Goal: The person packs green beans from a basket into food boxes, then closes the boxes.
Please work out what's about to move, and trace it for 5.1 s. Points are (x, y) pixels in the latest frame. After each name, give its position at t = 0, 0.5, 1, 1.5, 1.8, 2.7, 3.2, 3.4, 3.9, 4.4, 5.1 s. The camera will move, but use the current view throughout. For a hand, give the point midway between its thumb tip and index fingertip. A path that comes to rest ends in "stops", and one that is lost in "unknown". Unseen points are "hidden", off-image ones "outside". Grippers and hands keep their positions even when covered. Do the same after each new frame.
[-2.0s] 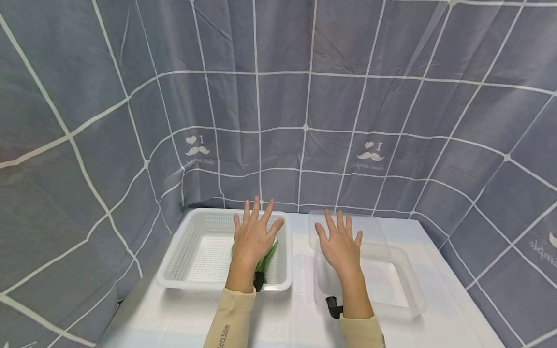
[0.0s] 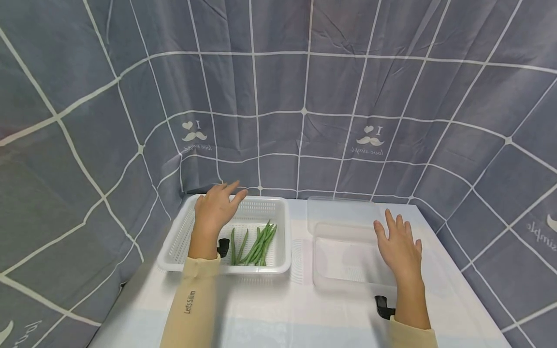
green bean: (233, 246) (233, 246) (233, 246) (233, 246) (233, 246) (233, 246) (233, 246) (233, 246) (235, 246) (236, 245) (240, 231)
left hand: (239, 187) (233, 187) (231, 195) (223, 213) (226, 226) (233, 236) (231, 236) (230, 238) (231, 238) (233, 238) (237, 221)
right hand: (380, 216) (393, 234) (402, 245) (406, 249) (407, 249) (402, 252) (405, 252) (405, 254) stops

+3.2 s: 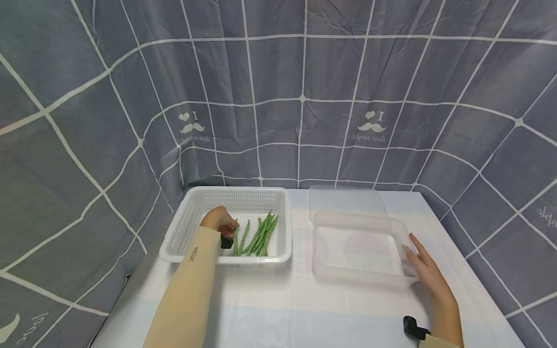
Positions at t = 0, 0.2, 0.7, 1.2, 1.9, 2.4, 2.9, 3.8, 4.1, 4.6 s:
green bean: (236, 240) (236, 240) (236, 238) (237, 237) (241, 223) (246, 205) (287, 200) (342, 229) (343, 236) (341, 243)
left hand: (233, 228) (232, 230) (232, 230) (234, 230) (238, 213) (246, 189) (287, 180) (345, 213) (347, 220) (346, 228)

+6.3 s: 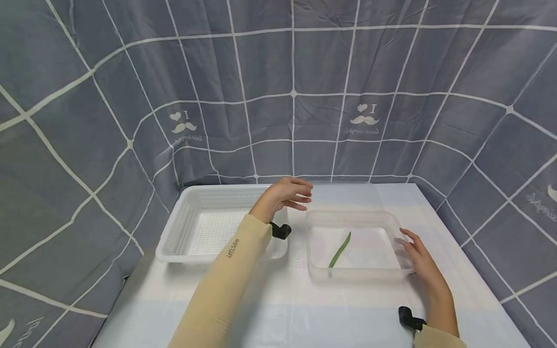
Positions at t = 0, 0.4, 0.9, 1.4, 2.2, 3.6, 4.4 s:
green bean: (241, 235) (241, 235) (241, 235) (241, 235) (242, 235) (242, 213) (281, 205)
left hand: (310, 190) (269, 192) (243, 209) (236, 221) (244, 227) (240, 197) (278, 185)

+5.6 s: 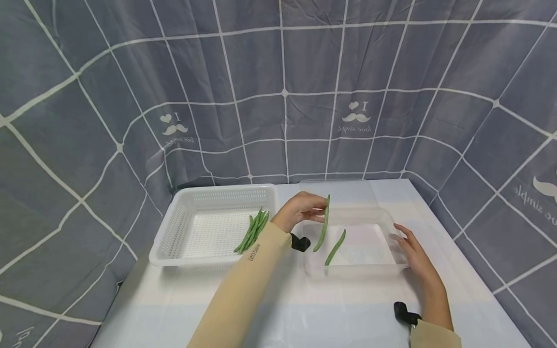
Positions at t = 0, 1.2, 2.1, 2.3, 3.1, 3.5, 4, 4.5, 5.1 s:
green bean: (325, 225) (328, 247) stops
left hand: (325, 207) (326, 233) (331, 217) (323, 203) (257, 203) (244, 211) (242, 218) (246, 221) (249, 226)

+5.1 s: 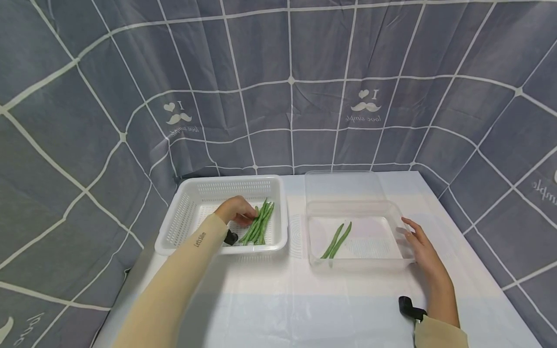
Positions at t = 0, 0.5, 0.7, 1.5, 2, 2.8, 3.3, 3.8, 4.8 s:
green bean: (254, 222) (254, 222) (255, 221) (257, 199) (278, 192) (320, 207) (332, 222) (332, 235) (327, 240)
left hand: (254, 218) (253, 220) (253, 217) (256, 192) (277, 186) (320, 201) (333, 219) (330, 230) (338, 223)

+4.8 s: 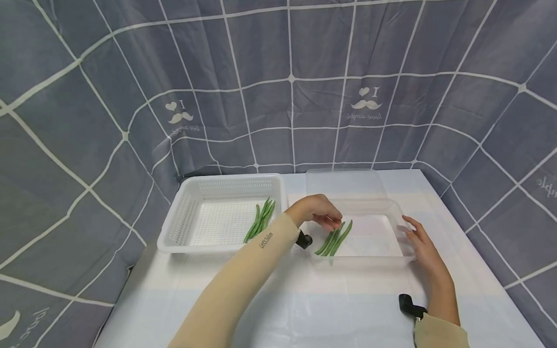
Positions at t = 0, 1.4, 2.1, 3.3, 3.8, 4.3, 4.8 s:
green bean: hidden (257, 221) (256, 222) (253, 211) (251, 196) (283, 194) (317, 210)
left hand: (338, 221) (254, 210) (253, 217) (250, 209) (252, 195) (283, 190) (316, 209)

